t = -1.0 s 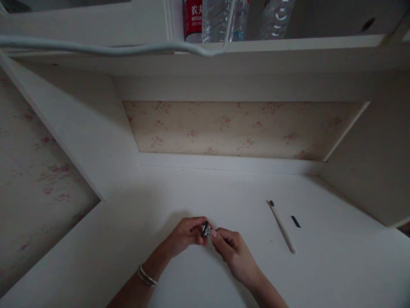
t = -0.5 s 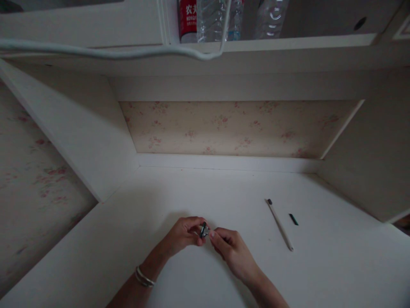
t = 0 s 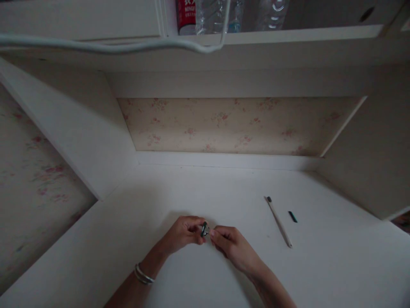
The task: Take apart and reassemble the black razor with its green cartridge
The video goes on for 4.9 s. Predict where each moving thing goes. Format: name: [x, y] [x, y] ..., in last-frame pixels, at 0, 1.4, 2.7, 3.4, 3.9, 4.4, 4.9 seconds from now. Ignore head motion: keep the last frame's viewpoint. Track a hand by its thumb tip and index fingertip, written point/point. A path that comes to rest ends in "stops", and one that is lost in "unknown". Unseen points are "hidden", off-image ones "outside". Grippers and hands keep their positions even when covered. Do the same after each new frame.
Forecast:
black razor with green cartridge: [209, 232] [208, 232] [207, 232] [207, 228] [209, 226] [218, 232] [207, 236]
left hand: [207, 245]/[208, 235] [205, 241]/[208, 236] [200, 230]/[205, 238] [199, 229]/[208, 217] [200, 221]/[208, 220] [203, 220]/[208, 216] [203, 218]/[206, 214]
right hand: [209, 229]/[217, 247] [211, 230]/[212, 249] [207, 233]/[204, 246] [209, 227]/[204, 240] [210, 224]/[208, 239] [218, 216]/[214, 232] [210, 221]/[201, 232]

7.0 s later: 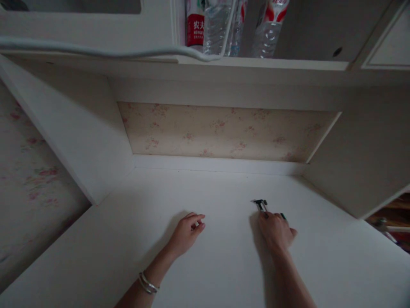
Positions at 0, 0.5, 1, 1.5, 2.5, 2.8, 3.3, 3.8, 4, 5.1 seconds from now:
left hand: [204, 224]/[207, 217] [204, 225]/[208, 219] [208, 229]/[214, 221] [208, 252]/[211, 242] [209, 256]/[207, 257] stops
right hand: [265, 214]/[264, 217] [267, 214]/[266, 218] [210, 233]/[205, 230] [209, 257]/[201, 256] [210, 261]/[207, 265] stops

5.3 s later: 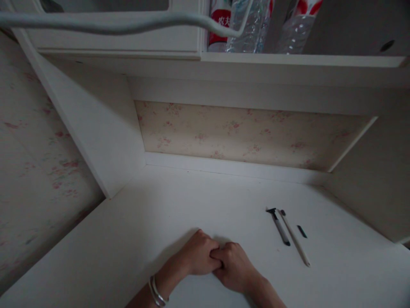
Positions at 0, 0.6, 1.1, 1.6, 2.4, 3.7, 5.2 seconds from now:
left hand: [218, 263]/[216, 261] [218, 263]/[216, 261] [218, 263]/[216, 261] [217, 263]/[216, 262] [217, 262]/[215, 261] [217, 262]/[216, 261] [219, 236]/[217, 246]
right hand: [220, 267]/[215, 269] [220, 267]/[214, 269] [220, 267]/[214, 268] [220, 267]/[215, 270] [220, 267]/[215, 270] [220, 267]/[215, 269] [269, 221]/[272, 213]

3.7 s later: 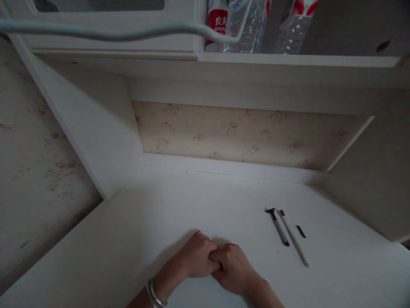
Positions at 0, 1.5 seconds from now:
left hand: [216, 264]/[215, 263] [217, 238]/[216, 248]
right hand: [219, 269]/[214, 271] [268, 221]/[271, 214]

